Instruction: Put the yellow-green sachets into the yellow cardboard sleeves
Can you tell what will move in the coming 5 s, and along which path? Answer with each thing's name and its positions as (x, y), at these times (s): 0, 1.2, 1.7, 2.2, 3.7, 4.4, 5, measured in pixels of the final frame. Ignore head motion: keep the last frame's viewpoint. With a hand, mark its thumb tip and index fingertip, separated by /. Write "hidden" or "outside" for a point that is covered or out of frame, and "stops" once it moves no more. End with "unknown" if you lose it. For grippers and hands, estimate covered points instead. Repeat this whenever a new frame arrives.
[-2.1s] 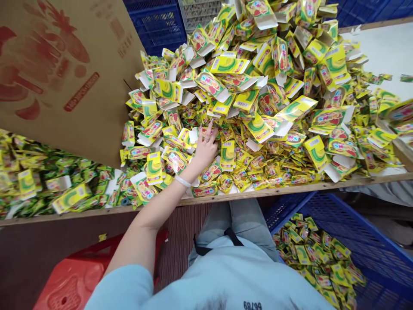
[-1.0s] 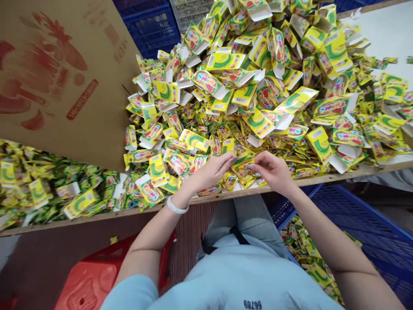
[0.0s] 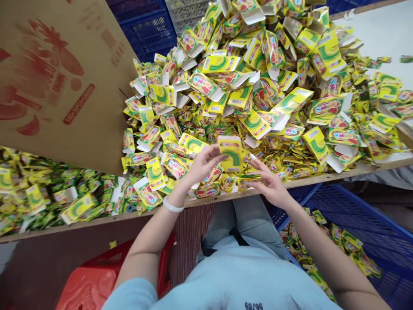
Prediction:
yellow cardboard sleeve: (230, 153) (232, 205) (240, 214) hidden hidden hidden hidden
yellow cardboard sleeve: (223, 153) (223, 153) (223, 153) (223, 153) (223, 153) (227, 181) (229, 203)
bunch of yellow-green sachets: (253, 172) (243, 194) hidden hidden hidden hidden hidden
bunch of yellow-green sachets: hidden hidden hidden hidden (234, 178) (272, 216) (288, 202)
left hand: (225, 156)/(226, 153) (245, 220)/(247, 203) (257, 219)/(261, 186) (214, 164)/(213, 159) (232, 192)/(232, 175) (214, 168)/(230, 164) (242, 199)/(239, 191)
right hand: (248, 182)/(243, 178) (248, 195)/(240, 196) (260, 208)/(255, 213) (287, 144)/(291, 141) (238, 184)/(235, 172) (267, 224)/(261, 217) (278, 218)/(275, 204)

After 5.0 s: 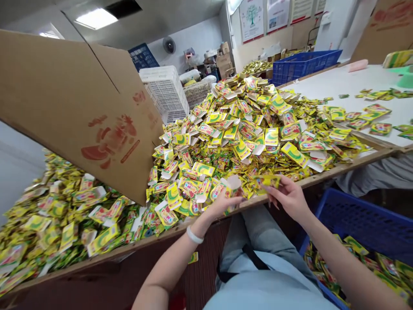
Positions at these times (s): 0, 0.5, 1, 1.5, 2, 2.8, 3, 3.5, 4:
yellow cardboard sleeve: (230, 187) (238, 204) (237, 202) (243, 206) hidden hidden hidden hidden hidden
bunch of yellow-green sachets: (269, 182) (244, 191) hidden hidden hidden hidden hidden hidden hidden
bunch of yellow-green sachets: hidden hidden hidden hidden hidden (238, 176) (231, 178) (238, 183) (252, 175)
left hand: (243, 195)/(242, 192) (250, 211)/(245, 214) (246, 204)/(245, 210) (252, 210)/(253, 210) (222, 182)/(223, 179) (225, 167)/(230, 172) (229, 174)/(232, 181) (233, 181)/(238, 184) (215, 189)/(200, 182)
right hand: (263, 190)/(264, 189) (247, 194)/(241, 196) (244, 190)/(242, 194) (246, 199)/(251, 212) (291, 126)/(304, 123) (241, 175)/(245, 177) (235, 175)/(241, 178) (240, 186)/(243, 175) (250, 181)/(251, 179)

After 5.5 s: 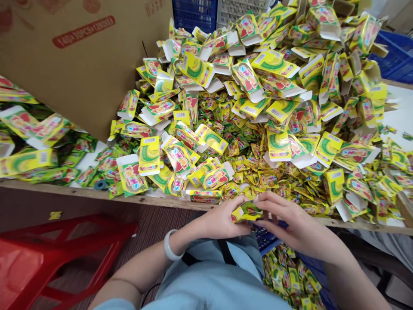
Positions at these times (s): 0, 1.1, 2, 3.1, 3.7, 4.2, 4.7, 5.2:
yellow cardboard sleeve: (205, 197) hidden hidden (221, 195) (230, 194) (236, 205) (239, 223) hidden
bunch of yellow-green sachets: hidden hidden (240, 194) (237, 209) (290, 186) (243, 200) hidden hidden
left hand: (251, 234)/(253, 214) (236, 193)/(236, 188) unknown
right hand: (258, 219)/(252, 219) (302, 168)/(302, 161) (250, 175)/(250, 177) (235, 216)/(231, 212) (273, 195)/(275, 190) (250, 217)/(242, 213) (248, 238)/(239, 242) (282, 182)/(290, 182)

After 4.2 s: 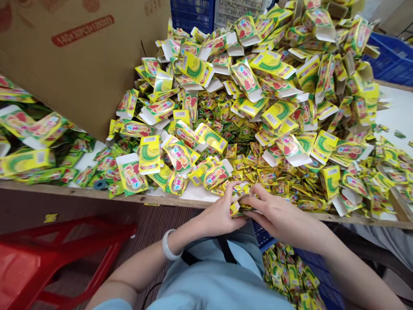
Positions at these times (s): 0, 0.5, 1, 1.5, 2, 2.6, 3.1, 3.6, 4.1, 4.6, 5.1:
yellow cardboard sleeve: (237, 201) (240, 219) hidden hidden hidden hidden hidden hidden hidden hidden hidden
yellow cardboard sleeve: (217, 175) (217, 175) (217, 175) (217, 175) (217, 175) (217, 175) (216, 174) (218, 176) (231, 194) (238, 210) hidden
bunch of yellow-green sachets: hidden hidden hidden hidden (261, 173) (252, 165) (252, 197) (262, 188) (247, 183) hidden hidden
left hand: (245, 222)/(244, 183) (245, 239)/(249, 195) (234, 189)/(229, 179) (236, 140)/(235, 140) (235, 140)/(233, 138) (249, 161)/(240, 167) (233, 194)/(229, 188) (220, 181)/(216, 172) (242, 210)/(237, 179) (243, 231)/(246, 197) (231, 174)/(234, 167)
right hand: (252, 213)/(243, 210) (249, 233)/(241, 237) (282, 180)/(289, 179) (267, 175)/(268, 181) (268, 175)/(266, 179) (259, 167)/(261, 173) (251, 196)/(250, 196) (262, 187)/(263, 186) (243, 187)/(240, 187) (250, 216)/(243, 223) (289, 197)/(287, 196)

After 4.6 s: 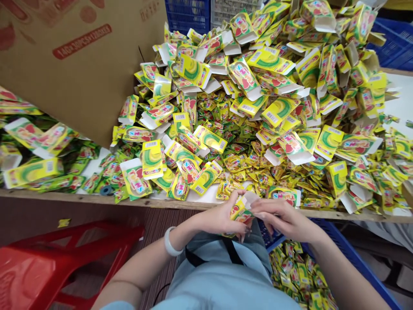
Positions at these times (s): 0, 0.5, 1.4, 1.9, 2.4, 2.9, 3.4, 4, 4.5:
yellow cardboard sleeve: (284, 196) (284, 194) (283, 196) (299, 207) hidden hidden hidden hidden hidden
yellow cardboard sleeve: (206, 178) (206, 178) (206, 178) (206, 178) (206, 178) (206, 178) (206, 178) (217, 173) (240, 199)
bunch of yellow-green sachets: hidden hidden hidden hidden hidden (244, 166) (246, 189) (275, 184) (255, 188)
left hand: (247, 233)/(249, 198) (232, 175)/(235, 168) (263, 204)/(269, 185) (271, 216)/(279, 198) (228, 155)/(230, 148) (232, 145)/(239, 142) (241, 192)/(242, 191) (218, 183)/(218, 167) (252, 220)/(247, 186)
right hand: (253, 218)/(246, 225) (293, 196)/(291, 195) (284, 201)/(305, 189) (289, 215)/(299, 196) unknown

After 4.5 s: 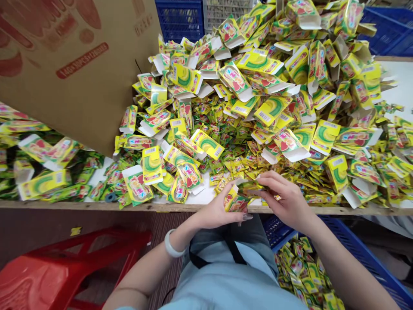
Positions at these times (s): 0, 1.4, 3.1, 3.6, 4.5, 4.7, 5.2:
bunch of yellow-green sachets: hidden hidden (269, 170) (259, 183) hidden hidden hidden
left hand: (249, 219)/(244, 186) (227, 156)/(233, 151) unknown

